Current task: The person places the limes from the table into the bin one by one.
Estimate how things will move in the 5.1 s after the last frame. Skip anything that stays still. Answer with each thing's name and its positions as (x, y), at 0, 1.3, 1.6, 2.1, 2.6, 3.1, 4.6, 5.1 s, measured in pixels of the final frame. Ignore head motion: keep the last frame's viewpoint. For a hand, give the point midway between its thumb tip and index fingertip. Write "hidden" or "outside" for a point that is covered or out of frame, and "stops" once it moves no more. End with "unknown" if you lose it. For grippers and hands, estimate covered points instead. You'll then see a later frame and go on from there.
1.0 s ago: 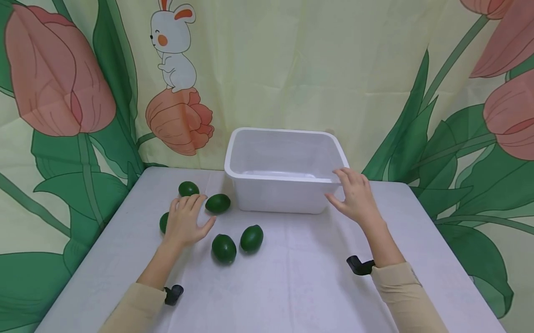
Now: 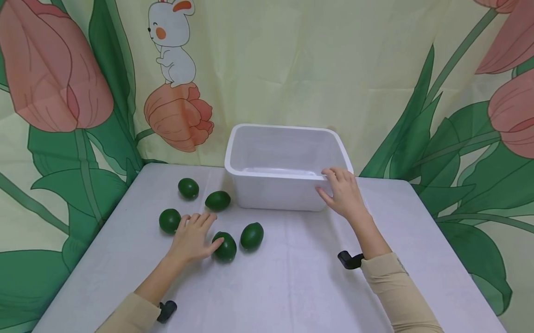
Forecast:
green lime: (224, 246) (224, 246) (224, 246) (224, 246) (226, 247) (227, 246) (224, 234) (224, 226)
left hand: (221, 229) (222, 245) (224, 245) (225, 245) (226, 246) (228, 247) (225, 236) (224, 228)

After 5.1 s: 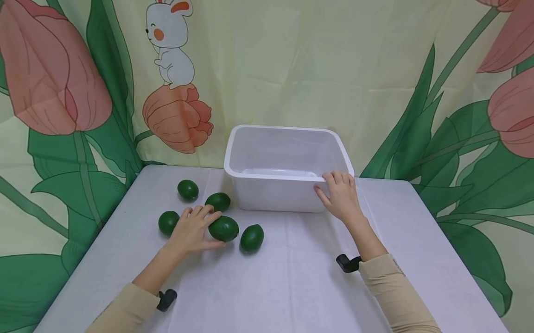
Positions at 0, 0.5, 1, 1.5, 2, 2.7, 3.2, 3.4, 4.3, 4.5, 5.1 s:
green lime: (224, 228) (225, 218) (227, 208) (229, 197) (232, 188) (235, 175) (238, 163) (240, 160) (245, 153) (245, 152) (250, 153)
left hand: (224, 230) (226, 220) (229, 209) (231, 198) (234, 190) (235, 177) (238, 165) (240, 161) (246, 154) (247, 153) (251, 153)

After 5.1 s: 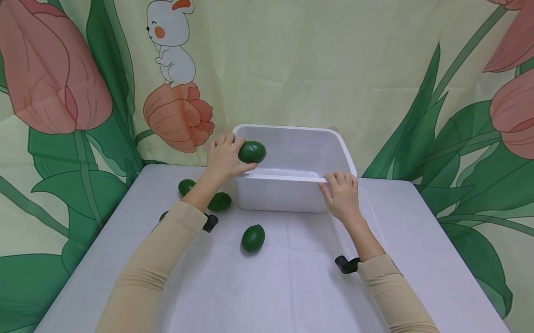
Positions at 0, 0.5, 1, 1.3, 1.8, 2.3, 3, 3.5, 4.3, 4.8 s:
green lime: (251, 153) (254, 154) (255, 156) (255, 157) (256, 157) (260, 158) (259, 167) hidden hidden hidden

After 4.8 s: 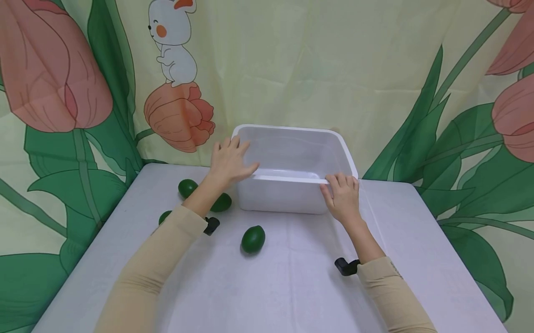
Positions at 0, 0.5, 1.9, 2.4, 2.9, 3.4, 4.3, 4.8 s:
left hand: (256, 153) (251, 160) (247, 199) (248, 215) (248, 227) (252, 237) (253, 242) (252, 243)

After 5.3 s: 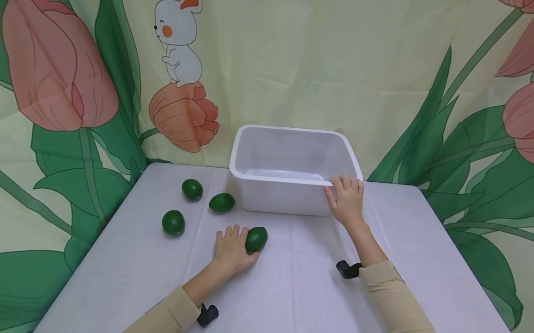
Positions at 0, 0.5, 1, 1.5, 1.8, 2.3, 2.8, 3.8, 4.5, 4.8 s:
green lime: (256, 240) (256, 240) (257, 240) (257, 240) (257, 239) (254, 234) (255, 231) (257, 222) (256, 213) (255, 208)

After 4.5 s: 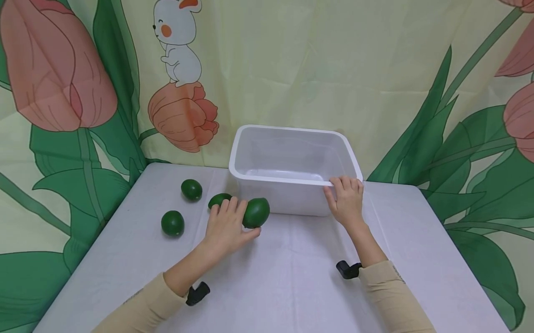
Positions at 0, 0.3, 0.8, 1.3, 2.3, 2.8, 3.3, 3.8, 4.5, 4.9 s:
green lime: (255, 213) (255, 208) (255, 200) (255, 189) (258, 171) (256, 165) (254, 159) (254, 156) (258, 154) (262, 154)
left hand: (254, 219) (253, 214) (254, 206) (254, 194) (257, 177) (256, 172) (253, 165) (254, 161) (258, 158) (263, 157)

